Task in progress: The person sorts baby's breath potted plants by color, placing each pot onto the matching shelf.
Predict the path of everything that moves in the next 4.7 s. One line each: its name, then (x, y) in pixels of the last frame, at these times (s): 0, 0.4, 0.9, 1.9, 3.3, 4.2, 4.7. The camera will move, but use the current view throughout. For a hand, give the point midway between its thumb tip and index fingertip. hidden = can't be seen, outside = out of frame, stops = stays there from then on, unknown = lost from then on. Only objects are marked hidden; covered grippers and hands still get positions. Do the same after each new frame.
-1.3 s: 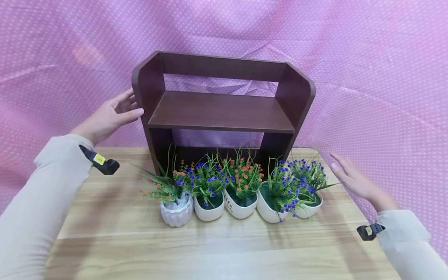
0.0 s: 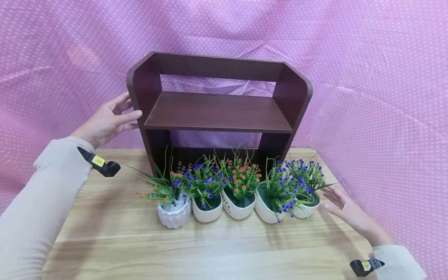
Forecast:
purple flowers in white pot with lettering: (305, 193) (305, 193) (305, 193) (305, 192) (321, 184) (344, 159) (346, 148)
right hand: (321, 194) (315, 197) (311, 199) (305, 200) (320, 192) (339, 172) (341, 162)

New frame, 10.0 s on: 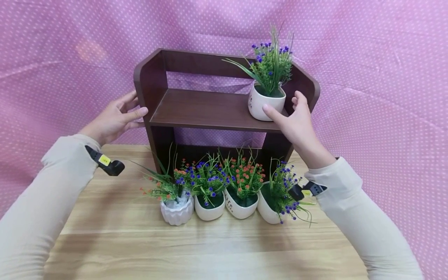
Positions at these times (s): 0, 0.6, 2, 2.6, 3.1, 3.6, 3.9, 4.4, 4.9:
right hand: (278, 98) (296, 115) (316, 177) (303, 200) (292, 210) (286, 212) (283, 216) (279, 213) (272, 209)

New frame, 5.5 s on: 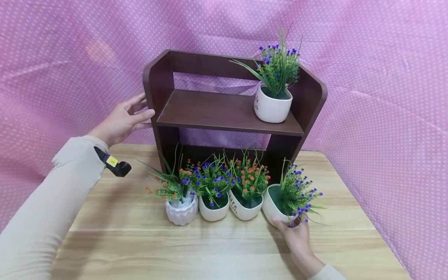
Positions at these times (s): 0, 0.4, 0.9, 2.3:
purple flowers in plain white pot: (285, 201) (290, 202) (306, 192) (307, 139)
right hand: (279, 211) (287, 212) (299, 202) (296, 153)

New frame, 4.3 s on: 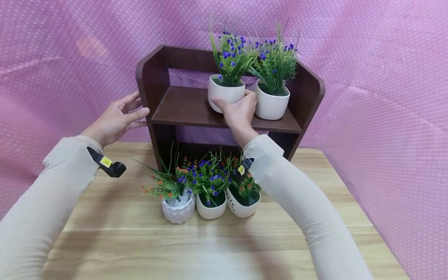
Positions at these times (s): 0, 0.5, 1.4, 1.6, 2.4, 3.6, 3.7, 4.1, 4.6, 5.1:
right hand: (224, 94) (227, 95) (228, 95) (228, 95) (233, 98) (235, 162) (232, 169) (221, 192) (206, 215) (211, 212)

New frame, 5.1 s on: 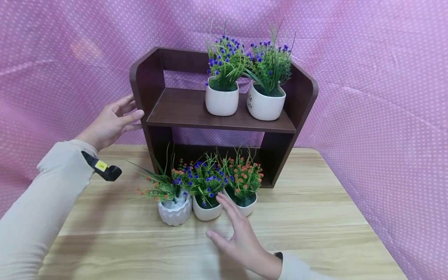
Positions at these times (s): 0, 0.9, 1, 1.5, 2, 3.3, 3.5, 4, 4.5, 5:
purple flowers in plain white pot: (206, 194) (206, 194) (206, 194) (206, 194) (206, 194) (209, 200) (208, 200) (208, 199) (208, 199) (211, 205)

